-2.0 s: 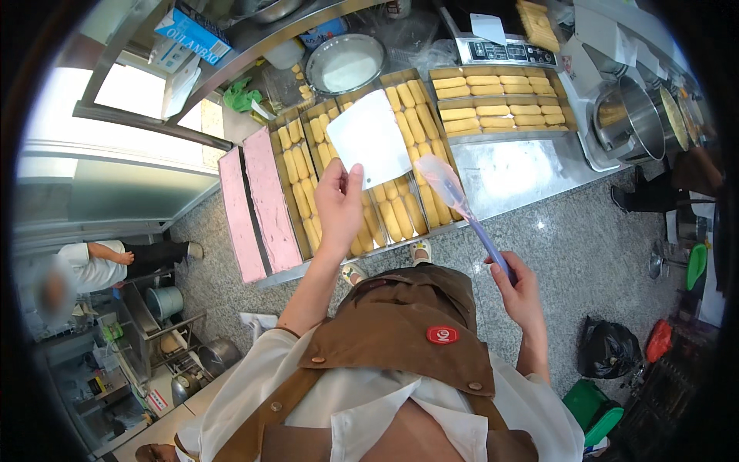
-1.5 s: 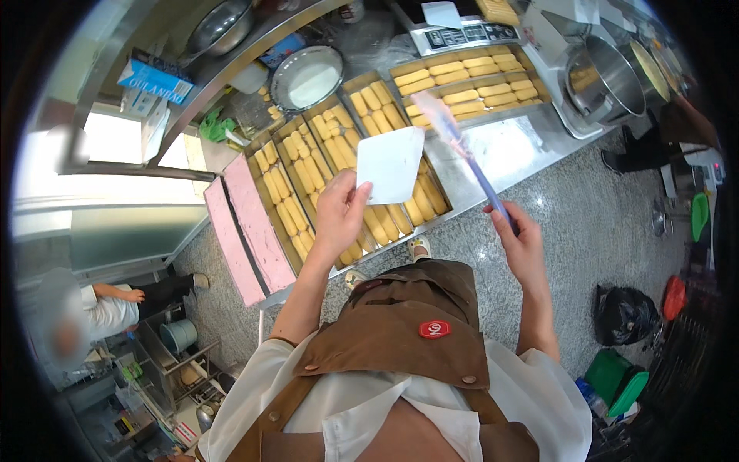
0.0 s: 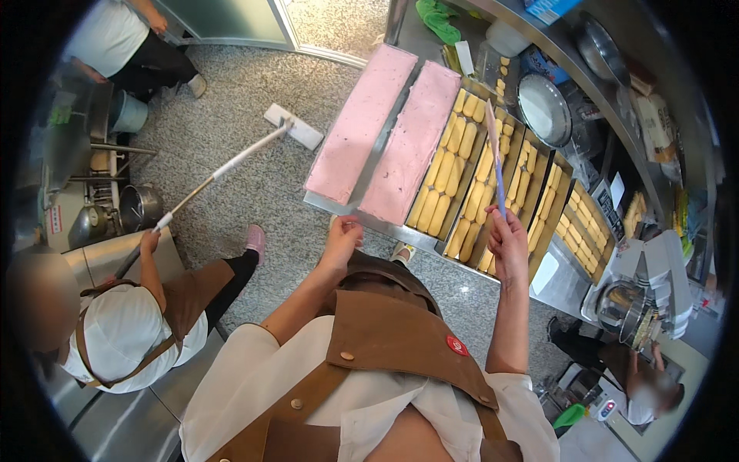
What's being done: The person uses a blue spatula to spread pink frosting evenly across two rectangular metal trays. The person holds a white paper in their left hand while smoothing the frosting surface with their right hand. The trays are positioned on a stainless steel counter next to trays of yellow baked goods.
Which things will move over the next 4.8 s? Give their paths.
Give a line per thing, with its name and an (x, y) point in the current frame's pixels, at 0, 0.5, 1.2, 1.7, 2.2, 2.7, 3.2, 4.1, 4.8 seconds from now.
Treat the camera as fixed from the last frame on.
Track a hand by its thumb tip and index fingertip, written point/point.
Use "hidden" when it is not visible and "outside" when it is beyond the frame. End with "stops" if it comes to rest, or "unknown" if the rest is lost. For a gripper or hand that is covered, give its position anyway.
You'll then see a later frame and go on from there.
blue spatula with translucent blade: (498, 165) (463, 88) (443, 53) (427, 66) (416, 101) (474, 121) (447, 105) (431, 98) (432, 103)
left hand: (360, 227)/(356, 219) (359, 225)/(365, 209) (340, 219)/(354, 213) (342, 217)/(352, 212) (344, 214)/(352, 212) (345, 215)/(354, 214) (341, 221)/(353, 219) (346, 219)/(357, 217) (341, 229)/(352, 227)
right hand: (498, 211)/(488, 213) (484, 107)/(477, 122) (453, 55)/(463, 66) (444, 64)/(454, 72) (435, 101)/(452, 112) (490, 151)/(495, 156) (444, 132)/(456, 127) (421, 127)/(441, 121) (427, 118)/(429, 127)

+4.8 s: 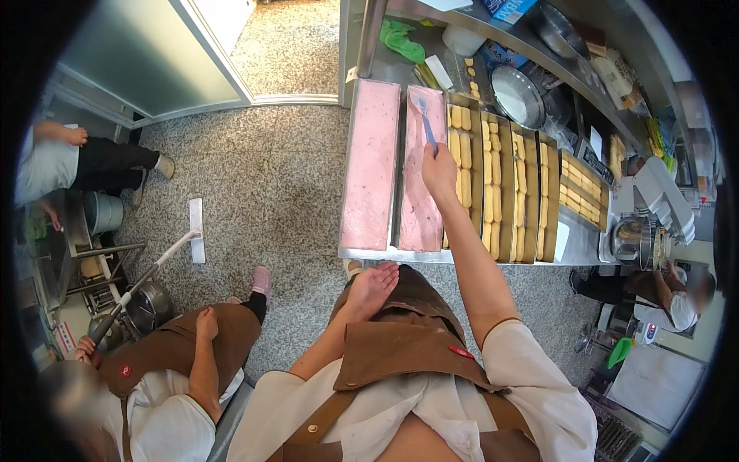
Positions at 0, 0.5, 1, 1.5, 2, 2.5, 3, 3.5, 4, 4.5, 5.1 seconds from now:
blue spatula with translucent blade: (427, 127) (420, 131) (421, 153) (420, 177) (420, 212) (420, 245) (424, 268) (430, 283) (460, 294) (432, 281) (441, 268)
left hand: (380, 271)/(387, 265) (373, 285)/(380, 278) (361, 296)/(369, 290) (358, 299)/(366, 296) (361, 304)/(368, 300) (362, 305)/(370, 301) (366, 303)/(374, 299) (372, 303)/(380, 297) (371, 294)/(380, 289) (370, 291)/(377, 284) (370, 289)/(377, 283)
right hand: (428, 144)/(430, 150) (418, 154)/(422, 159) (420, 179)/(424, 184) (419, 206)/(423, 209) (418, 246)/(426, 244) (422, 280)/(427, 276) (427, 303)/(432, 295) (436, 321)/(441, 312) (455, 335)/(455, 332) (452, 316)/(453, 308) (461, 298)/(461, 290)

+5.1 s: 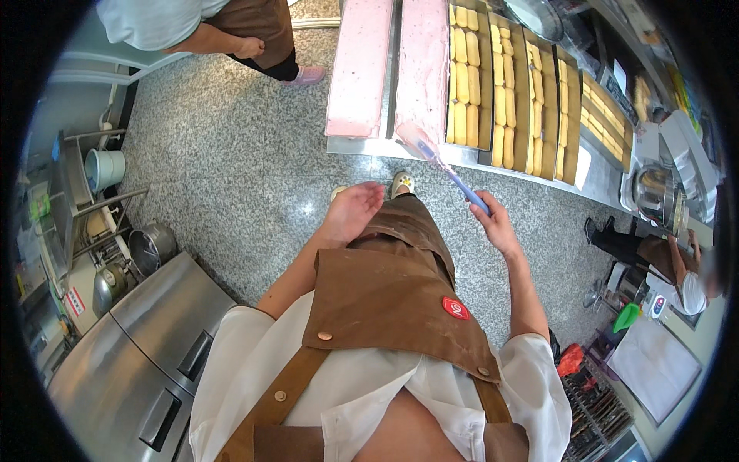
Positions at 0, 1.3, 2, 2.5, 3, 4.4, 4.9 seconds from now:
blue spatula with translucent blade: (448, 171) (464, 104) (465, 45) (484, 46) (478, 91) (401, 185) (373, 166)
left hand: (365, 190)/(374, 185) (367, 187)/(372, 181) (372, 189)/(376, 182) (366, 181)/(369, 175) (330, 169)/(336, 164) (288, 112)/(299, 113) (297, 22)/(305, 25)
right hand: (471, 207)/(471, 199) (494, 115)/(497, 113) (499, 65)/(502, 69) (511, 86)/(510, 96) (490, 143)/(492, 152) (372, 228)/(360, 233) (329, 186)/(313, 178)

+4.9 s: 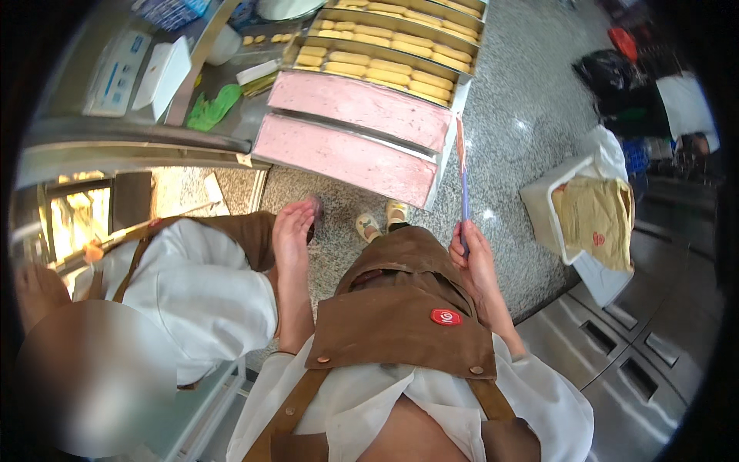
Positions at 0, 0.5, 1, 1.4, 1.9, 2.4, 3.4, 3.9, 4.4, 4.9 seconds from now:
blue spatula with translucent blade: (464, 181) (459, 192) (450, 184) (462, 176) (458, 179) (457, 164) (432, 163) (406, 153) (368, 142) (332, 127)
left hand: (295, 211)/(299, 203) (255, 200)/(264, 197) (275, 167)/(283, 166) (270, 154)/(278, 153) (277, 157)/(284, 156) (269, 161)/(275, 158) (247, 145)/(252, 140) (246, 148)/(251, 145) (244, 157)/(250, 153) (240, 163)/(246, 160)
right hand: (470, 222)/(459, 233) (463, 223)/(450, 230) (449, 215)/(434, 220) (454, 211)/(439, 212) (458, 215)/(449, 220) (456, 203)/(440, 212) (415, 200)/(418, 209) (385, 188)/(389, 200) (350, 176)/(356, 188) (316, 164)/(323, 175)

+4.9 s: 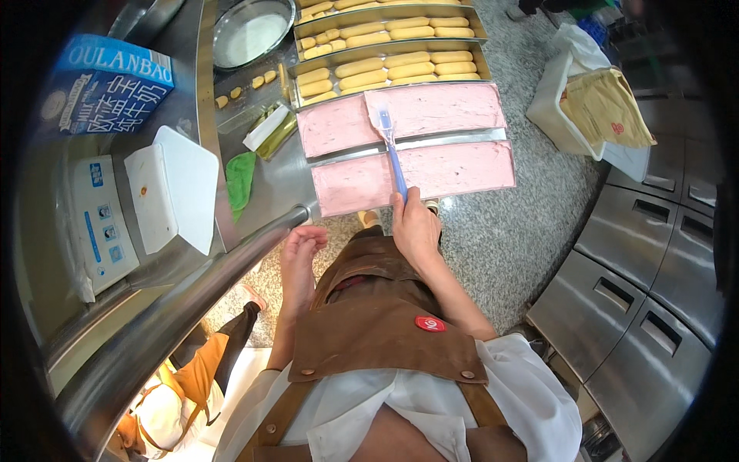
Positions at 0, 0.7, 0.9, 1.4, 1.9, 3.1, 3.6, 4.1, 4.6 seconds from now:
blue spatula with translucent blade: (391, 150) (348, 156) (336, 159) (316, 169) (312, 176) (484, 145) (422, 153) (366, 166) (327, 168)
left hand: (314, 239)/(319, 232) (309, 250)/(313, 240) (308, 253)/(312, 243) (306, 258)/(309, 248) (307, 257)/(311, 247) (318, 246)/(321, 238) (314, 249)/(318, 239) (309, 253)/(313, 241) (308, 253)/(311, 244)
right hand: (399, 196)/(409, 203) (354, 205)/(367, 208) (342, 206)/(357, 209) (319, 211)/(334, 213) (331, 224)/(343, 224) (482, 187)/(483, 197) (429, 199)/(433, 207) (377, 209)/(386, 215) (340, 213)/(351, 216)

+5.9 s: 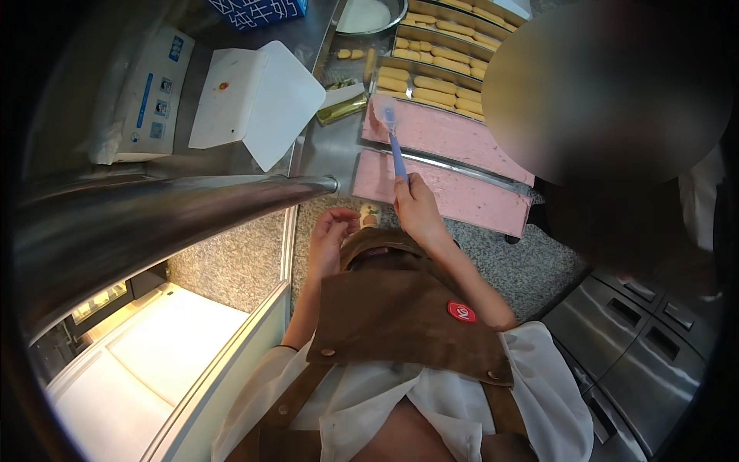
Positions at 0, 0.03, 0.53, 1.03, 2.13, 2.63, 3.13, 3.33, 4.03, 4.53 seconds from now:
blue spatula with translucent blade: (395, 143) (394, 143) (387, 144) (381, 150) (429, 153) (430, 139) (434, 129) (432, 129) (436, 133) (464, 141)
left hand: (344, 224)/(350, 212) (343, 224)/(349, 212) (328, 221)/(334, 211) (322, 226)/(329, 215) (334, 237)/(339, 228) (358, 265)/(361, 254) (375, 269)/(375, 259) (379, 269)/(378, 259) (378, 268)/(379, 257) (386, 265)/(385, 254)
right hand: (399, 177)/(400, 190) (398, 177)/(398, 190) (387, 178)/(389, 187) (376, 186)/(382, 195) (463, 180)/(462, 192) (464, 149)/(466, 161) (469, 133)/(467, 144) (465, 131)/(464, 142) (470, 137)/(470, 147) (498, 146)/(501, 158)

